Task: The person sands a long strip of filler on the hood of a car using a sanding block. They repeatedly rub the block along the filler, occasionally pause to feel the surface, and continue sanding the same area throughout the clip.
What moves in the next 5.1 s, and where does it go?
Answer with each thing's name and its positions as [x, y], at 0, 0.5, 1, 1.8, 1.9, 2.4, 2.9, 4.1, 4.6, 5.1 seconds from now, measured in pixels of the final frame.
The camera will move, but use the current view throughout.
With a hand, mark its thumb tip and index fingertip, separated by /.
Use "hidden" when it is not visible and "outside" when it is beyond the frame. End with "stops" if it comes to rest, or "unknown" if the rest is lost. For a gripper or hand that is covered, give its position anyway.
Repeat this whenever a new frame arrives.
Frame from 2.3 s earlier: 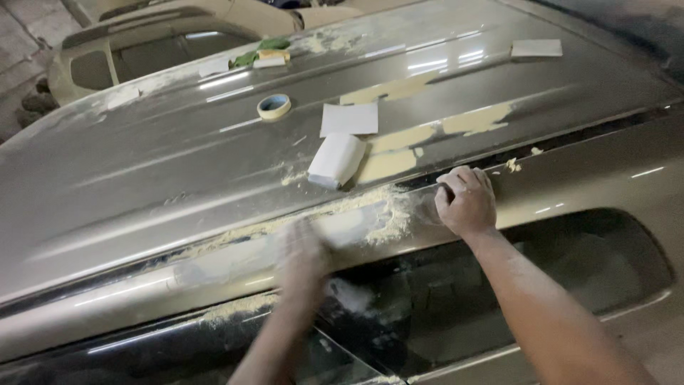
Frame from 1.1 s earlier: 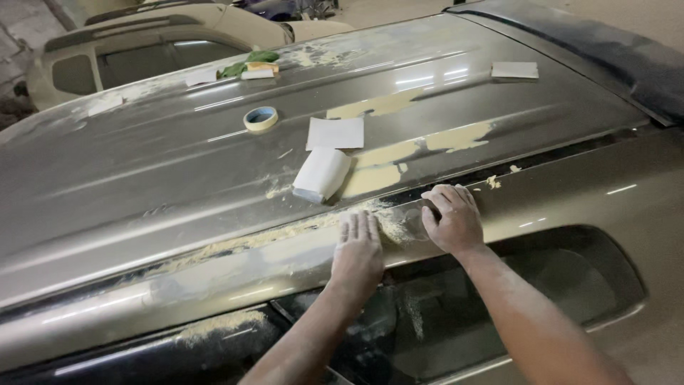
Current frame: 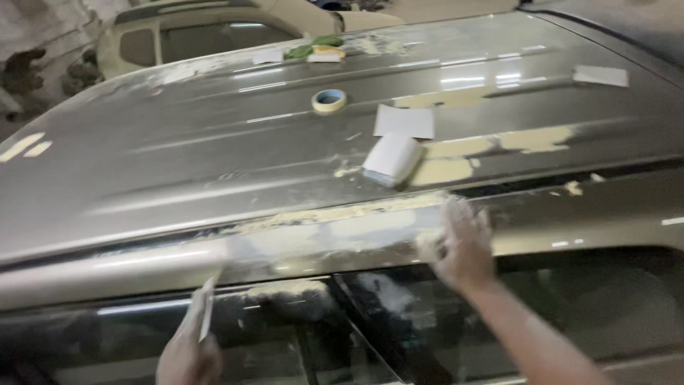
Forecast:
small flat sandpaper sanding pad: [206, 308] [152, 382] [182, 361] [213, 343] [225, 330] [270, 254] [276, 259] [251, 251] [257, 254] [317, 259]
left hand: [193, 318]/[190, 281] [163, 348]/[160, 318] [187, 343]/[189, 314] [222, 332]/[223, 305] [223, 335]/[222, 307] [266, 281]/[272, 243] [270, 269]/[275, 232] [248, 265]/[254, 227] [257, 269]/[263, 229] [289, 276]/[309, 230]
right hand: [427, 239]/[451, 199] [270, 293]/[291, 234] [259, 296]/[257, 238] [384, 249]/[427, 209] [346, 267]/[377, 216] [381, 210]/[395, 186] [393, 206]/[405, 186] [436, 189]/[448, 180] [439, 193]/[447, 188] [440, 194]/[447, 192]

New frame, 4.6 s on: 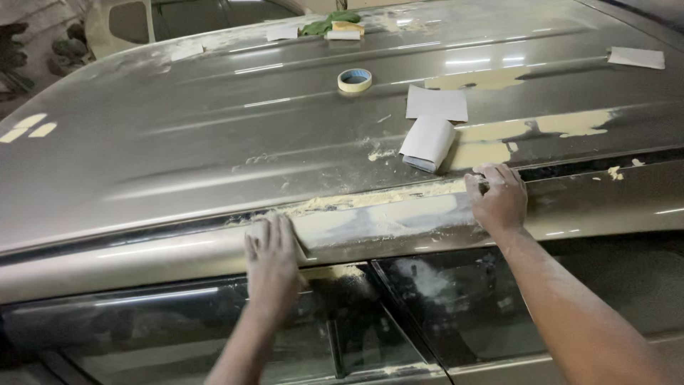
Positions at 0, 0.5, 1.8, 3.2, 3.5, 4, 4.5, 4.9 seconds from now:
small flat sandpaper sanding pad: [283, 240] [346, 244] [352, 235] [285, 243] [338, 243] [336, 248] [301, 250] [323, 252]
left hand: [284, 255]/[289, 213] [318, 262]/[337, 214] [330, 248]/[344, 206] [293, 267]/[306, 222] [328, 260]/[335, 219] [319, 262]/[346, 222] [293, 271]/[325, 233] [305, 266]/[339, 226]
right hand: [469, 176]/[478, 172] [471, 178]/[478, 175] [475, 191]/[481, 188] stops

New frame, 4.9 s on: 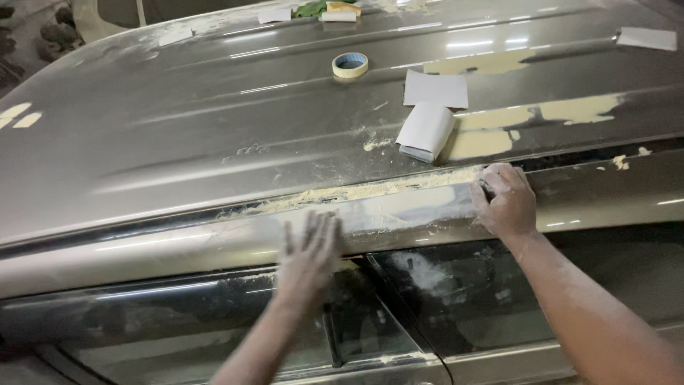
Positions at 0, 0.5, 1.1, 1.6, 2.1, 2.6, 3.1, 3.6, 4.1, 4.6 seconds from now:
small flat sandpaper sanding pad: [318, 244] [264, 247] [312, 256] [260, 263] [283, 240] [323, 231] [335, 228] [362, 231] [200, 342] [215, 343]
left hand: [300, 258]/[334, 217] [267, 268]/[295, 222] [296, 273]/[317, 229] [273, 296]/[271, 243] [279, 259]/[282, 216] [317, 252]/[325, 207] [319, 254]/[343, 207] [343, 245]/[367, 200] [207, 326]/[186, 289] [209, 330]/[195, 298]
right hand: [474, 183]/[481, 178] [474, 184]/[480, 178] [474, 184]/[481, 178] [473, 184]/[480, 178] [473, 184]/[480, 177] [475, 187]/[482, 178] [477, 187]/[483, 179] [477, 187]/[483, 178] [357, 249]/[372, 203] [252, 280]/[254, 218]

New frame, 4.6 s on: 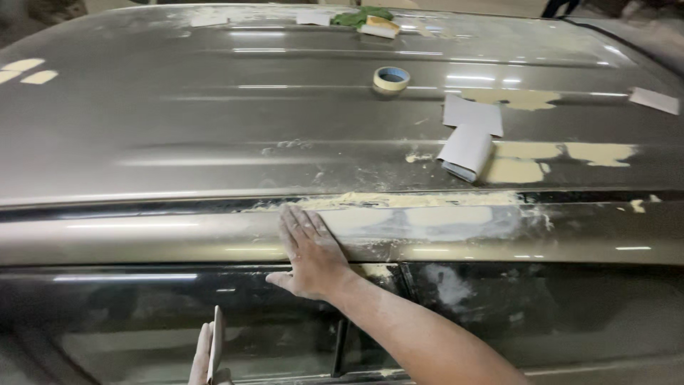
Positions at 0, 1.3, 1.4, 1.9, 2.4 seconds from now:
small flat sandpaper sanding pad: [216, 340] [380, 285] [395, 280] [383, 204] [363, 197]
folded white sandpaper wrap: [466, 151] [466, 151] [466, 151] [466, 151] [491, 136]
left hand: [212, 326]/[200, 291] [367, 298]/[374, 272] [379, 289]/[364, 247] [399, 229]/[364, 182] [375, 216]/[344, 175]
right hand: [272, 277]/[282, 215] [391, 283]/[391, 272] [407, 274]/[407, 273] [449, 189]/[455, 189] [486, 141]/[489, 148]

